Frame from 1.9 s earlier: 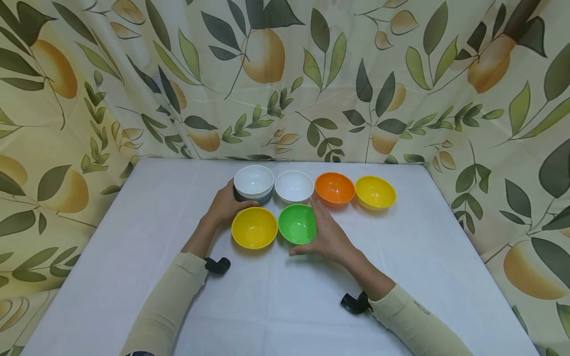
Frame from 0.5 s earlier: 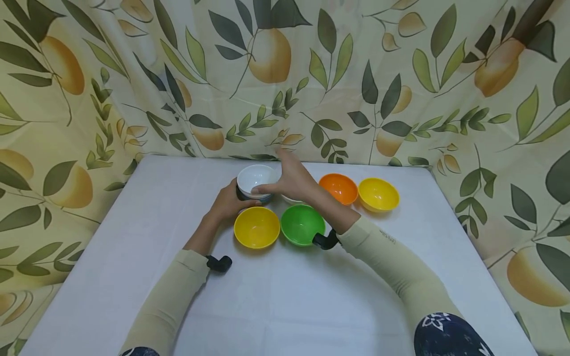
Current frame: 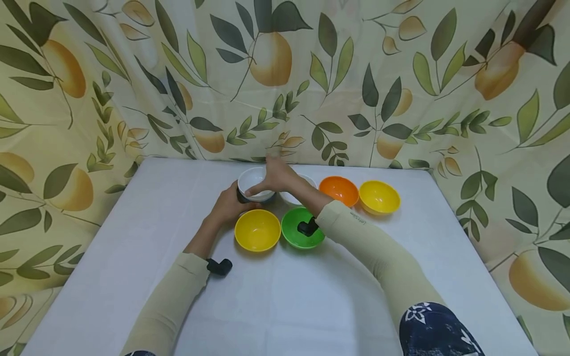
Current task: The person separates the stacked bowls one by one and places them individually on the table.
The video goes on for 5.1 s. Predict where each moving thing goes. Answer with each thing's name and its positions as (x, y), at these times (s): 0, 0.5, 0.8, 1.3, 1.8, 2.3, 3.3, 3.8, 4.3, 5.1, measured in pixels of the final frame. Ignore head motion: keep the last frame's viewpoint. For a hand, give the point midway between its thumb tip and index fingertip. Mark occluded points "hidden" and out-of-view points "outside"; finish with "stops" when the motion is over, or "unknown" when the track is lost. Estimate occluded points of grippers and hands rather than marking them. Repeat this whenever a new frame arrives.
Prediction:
white bowl: (256, 183) (257, 182) (257, 182) (258, 182) (258, 182) (258, 179) (277, 181) (294, 186) (311, 195) (336, 210)
right hand: (266, 175) (267, 188) (266, 187) (267, 185) (268, 185) (268, 180) (287, 184) (305, 189) (318, 197) (345, 210)

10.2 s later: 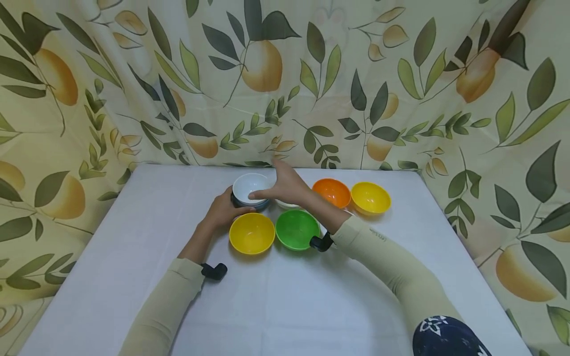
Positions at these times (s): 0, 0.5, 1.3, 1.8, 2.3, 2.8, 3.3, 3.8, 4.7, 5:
white bowl: (251, 188) (251, 188) (250, 189) (249, 187) (244, 181) (260, 187) (293, 193) (334, 201) (383, 221) (387, 225)
right hand: (271, 175) (257, 183) (261, 194) (259, 191) (254, 184) (271, 190) (302, 194) (341, 203) (389, 226) (393, 230)

